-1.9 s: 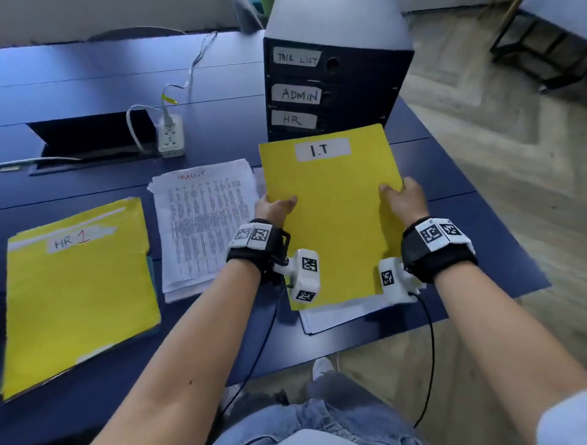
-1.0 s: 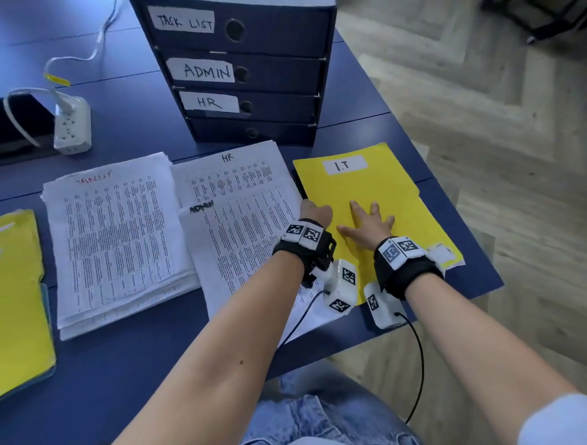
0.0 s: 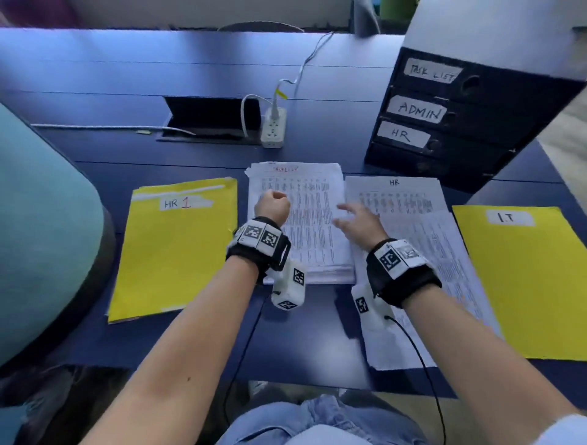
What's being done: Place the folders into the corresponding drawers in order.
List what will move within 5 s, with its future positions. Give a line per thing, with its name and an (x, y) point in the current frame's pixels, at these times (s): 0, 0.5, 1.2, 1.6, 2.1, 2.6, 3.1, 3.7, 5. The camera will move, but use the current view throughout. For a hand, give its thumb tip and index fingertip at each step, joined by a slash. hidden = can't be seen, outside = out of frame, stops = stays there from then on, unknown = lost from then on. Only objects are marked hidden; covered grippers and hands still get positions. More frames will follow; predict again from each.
yellow folder labeled HR 1: (176, 246) (200, 243) (214, 250) (198, 223) (278, 233) (268, 224) (227, 226) (217, 229) (187, 228)
left hand: (282, 204)/(285, 200) (183, 257)/(124, 245) (185, 268)/(136, 253) (132, 246)/(99, 251) (244, 295)/(216, 241) (228, 283)/(211, 247) (179, 274)/(158, 287) (155, 264)/(137, 291) (395, 246)/(383, 213)
right hand: (333, 220)/(336, 207) (221, 256)/(228, 257) (226, 271)/(242, 260) (219, 252)/(226, 237) (299, 253)/(307, 245) (250, 208)/(231, 209) (244, 279)/(255, 249) (262, 257)/(272, 235) (425, 201)/(427, 203)

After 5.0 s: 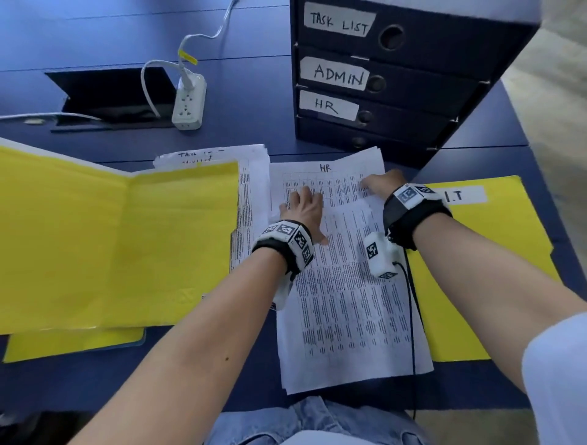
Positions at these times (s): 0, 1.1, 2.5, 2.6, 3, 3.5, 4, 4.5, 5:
yellow folder labeled HR 1: (117, 246) (117, 246) (117, 246) (117, 246) (91, 228) (151, 210) (210, 226) (214, 219) (223, 235)
stack of printed papers marked HR: (328, 186) (311, 107) (155, 182) (171, 204) (177, 217) (190, 226) (209, 200) hidden hidden
left hand: (328, 242)/(317, 203) (306, 138)/(254, 142) (35, 189)/outside (7, 226)/outside outside (10, 281)/(54, 273) (139, 276)/(107, 275) (125, 265)/(109, 245) (133, 248)/(113, 224)
right hand: (362, 186)/(367, 187) (363, 92)/(370, 120) (203, 212)/(196, 214) (208, 228)/(205, 221) (206, 240)/(217, 229) (208, 244)/(221, 233) (223, 215)/(200, 236) (225, 246)/(235, 239) (240, 232)/(248, 226)

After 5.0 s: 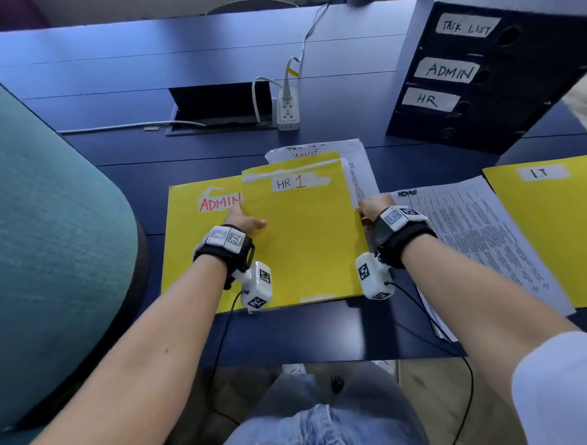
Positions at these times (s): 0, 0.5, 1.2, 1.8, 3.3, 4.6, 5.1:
yellow folder labeled HR 1: (305, 229) (302, 229) (301, 219) (315, 139) (442, 253) (509, 235) (521, 235)
left hand: (264, 223)/(238, 206) (267, 221)/(238, 195) (257, 214)/(245, 209) (269, 174)/(264, 154) (478, 209)/(440, 188) (518, 207)/(492, 199) (535, 219)/(499, 202)
right hand: (359, 207)/(358, 205) (356, 206)/(347, 204) (344, 205)/(353, 203) (359, 174)/(389, 163) (576, 223)/(570, 224) outside outside

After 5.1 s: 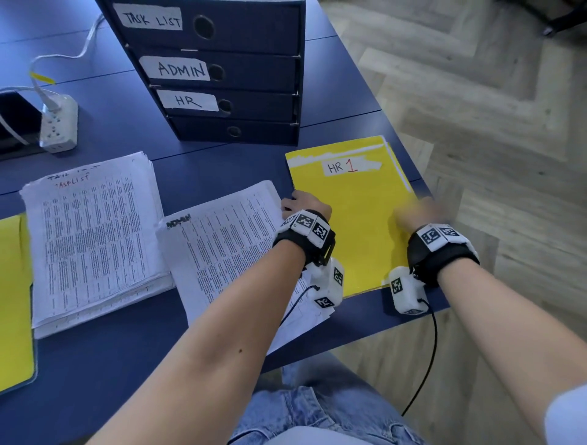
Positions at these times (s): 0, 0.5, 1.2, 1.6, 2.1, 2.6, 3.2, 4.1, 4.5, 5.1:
yellow folder labeled HR 1: (356, 214) (348, 211) (329, 224) stops
yellow folder labeled ADMIN: (15, 303) (15, 303) (15, 303) (15, 303) (29, 294) outside (120, 259) (103, 254) (74, 282) (14, 301)
left hand: (316, 214)/(291, 199) (313, 211)/(295, 210) (94, 229)/(105, 222) outside outside outside (69, 349)/(22, 289) (77, 362)/(77, 287) (59, 389)/(33, 308) outside
right hand: (402, 213)/(422, 205) (390, 212)/(408, 193) (158, 201)/(164, 178) (20, 311)/(32, 297) (1, 333)/(10, 335) outside (111, 295)/(138, 270) (111, 261)/(116, 261) (51, 288)/(30, 303) (72, 347)/(87, 320)

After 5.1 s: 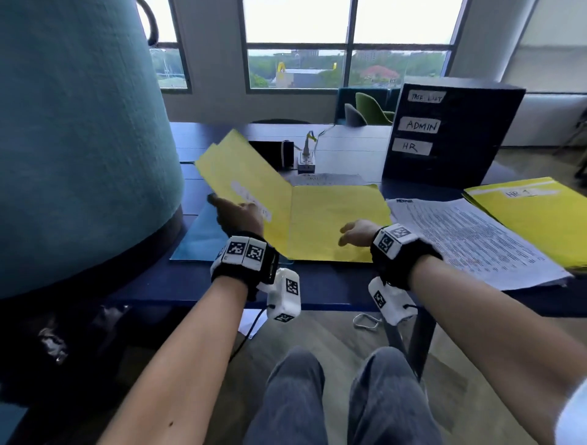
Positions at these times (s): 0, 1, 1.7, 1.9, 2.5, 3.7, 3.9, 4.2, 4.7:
yellow folder labeled ADMIN: (292, 216) (284, 230) stops
stack of printed papers marked ADMIN: (472, 240) (472, 240) (472, 240) (462, 247) (465, 229) (355, 149) (340, 160) (344, 197) (335, 215)
left hand: (237, 206)/(210, 193) (342, 203)/(339, 206) (431, 228)/(400, 217) (433, 224)/(399, 204) (454, 183)/(449, 177) (319, 139)/(309, 131) (304, 149)/(300, 140) (301, 196)/(295, 196) (291, 217)/(285, 223)
right hand: (338, 242)/(341, 237) (401, 202)/(396, 204) (451, 224)/(453, 226) (453, 229)/(454, 228) (459, 209)/(480, 206) (386, 140)/(387, 136) (369, 174)/(369, 163) (370, 201)/(369, 191) (366, 226)/(367, 222)

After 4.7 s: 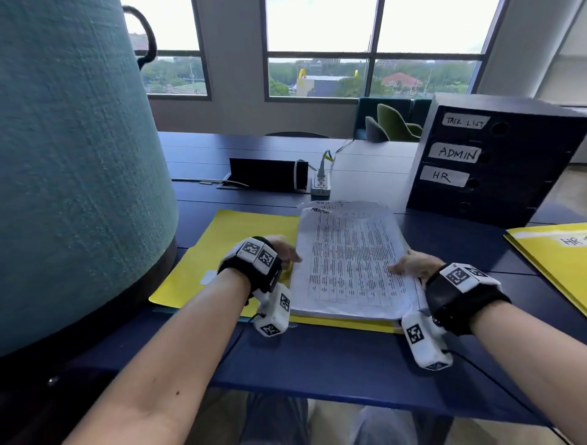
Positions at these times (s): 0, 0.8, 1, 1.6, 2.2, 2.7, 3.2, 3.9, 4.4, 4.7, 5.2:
yellow folder labeled ADMIN: (248, 266) (280, 267) (280, 265) (292, 257) (371, 267) (363, 267) (359, 257) (353, 259) (350, 263) stops
stack of printed papers marked ADMIN: (350, 261) (348, 262) (351, 261) (343, 267) (390, 313) hidden hidden hidden hidden hidden hidden
left hand: (298, 260)/(291, 266) (244, 262)/(209, 258) (224, 245)/(205, 237) (294, 130)/(289, 151) (334, 246)/(323, 244) (322, 258)/(306, 247) (307, 258)/(301, 251) (316, 234)/(301, 231) (320, 241)/(293, 239) (319, 227)/(296, 231) (323, 226)/(299, 217)
right hand: (387, 275)/(388, 267) (302, 271)/(312, 268) (309, 273)/(315, 268) (325, 248)/(328, 244) (408, 272)/(413, 269) (408, 265)/(416, 267) (418, 261)/(420, 256) (405, 247)/(403, 245) (407, 249)/(405, 252) (403, 242)/(397, 242) (396, 238)/(388, 235)

